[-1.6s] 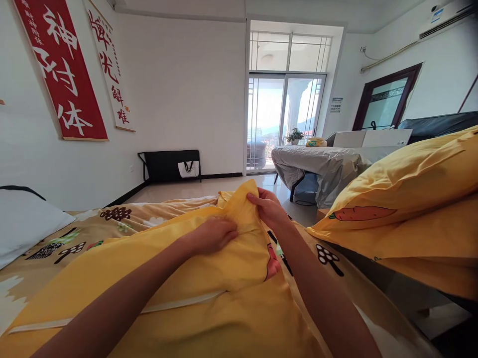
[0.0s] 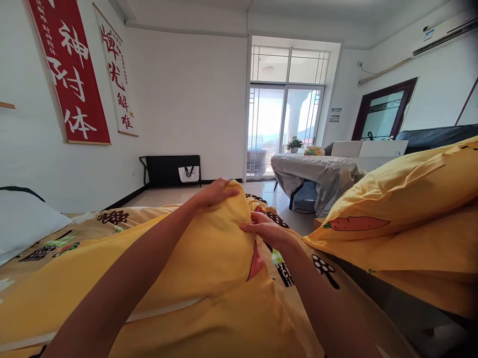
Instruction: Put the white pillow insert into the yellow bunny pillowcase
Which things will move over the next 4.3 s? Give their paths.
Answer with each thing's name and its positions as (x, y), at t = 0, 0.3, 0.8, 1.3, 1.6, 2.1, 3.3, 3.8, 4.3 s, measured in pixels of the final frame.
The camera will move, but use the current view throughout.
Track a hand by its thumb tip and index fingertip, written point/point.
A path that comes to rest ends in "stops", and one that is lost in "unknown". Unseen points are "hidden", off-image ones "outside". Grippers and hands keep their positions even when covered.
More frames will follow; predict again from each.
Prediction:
yellow bunny pillowcase: (190, 278) (194, 276) (180, 284) (175, 285) (180, 278) (180, 274) (170, 278) (163, 269) (160, 264)
left hand: (242, 192)/(237, 196) (234, 186)/(232, 189) (221, 240)/(217, 248) (218, 250)/(208, 258) unknown
right hand: (238, 220)/(234, 217) (235, 192)/(238, 200) (229, 191)/(235, 202) (228, 193)/(230, 197) (229, 187)/(230, 192) (230, 207)/(231, 214) (244, 233)/(236, 245) (247, 256)/(247, 271) (257, 271)/(253, 269)

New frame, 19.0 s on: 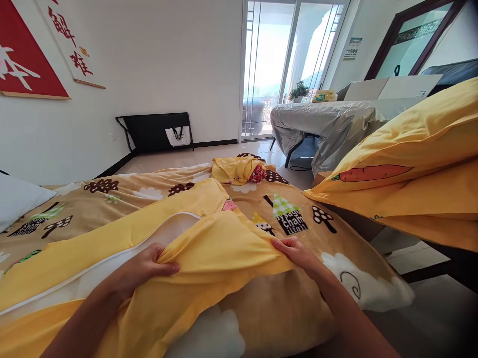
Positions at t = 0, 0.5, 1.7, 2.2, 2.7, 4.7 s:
yellow bunny pillowcase: (161, 278) (176, 270) (150, 287) (163, 255) (197, 263) (203, 272)
white pillow insert: (105, 271) (116, 269) (121, 262) (153, 201) (176, 218) (192, 224)
left hand: (182, 266)/(174, 264) (187, 259)/(192, 255) unknown
right hand: (269, 240)/(277, 258) (255, 252)/(255, 249) (265, 249)/(269, 252) (270, 207)/(270, 215) (285, 237)/(286, 244) (287, 224)/(287, 229)

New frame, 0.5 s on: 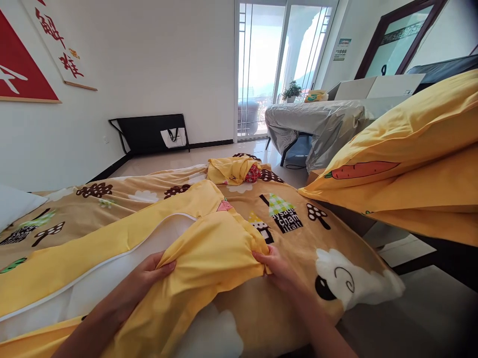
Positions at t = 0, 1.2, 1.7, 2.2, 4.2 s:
yellow bunny pillowcase: (172, 273) (146, 292) (159, 259) (194, 265) (200, 274)
white pillow insert: (108, 275) (115, 268) (147, 204) (172, 220) (188, 226)
right hand: (251, 251)/(251, 248) (261, 248)/(265, 250) (265, 206)/(265, 214) (280, 235)/(282, 242) (282, 222)/(282, 227)

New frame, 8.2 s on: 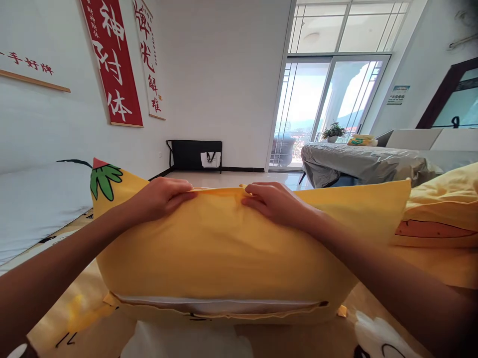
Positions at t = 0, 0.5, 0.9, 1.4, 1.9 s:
white pillow insert: (220, 305) (221, 318) (220, 318) (221, 315) (217, 310)
left hand: (194, 195)/(181, 205) (214, 220)/(203, 212) (212, 215)/(219, 214) (212, 214)/(210, 218) (215, 205)/(205, 212)
right hand: (248, 200)/(255, 204) (247, 197)/(249, 204) (253, 215)/(250, 215) (248, 210)/(250, 214) (245, 204)/(248, 209)

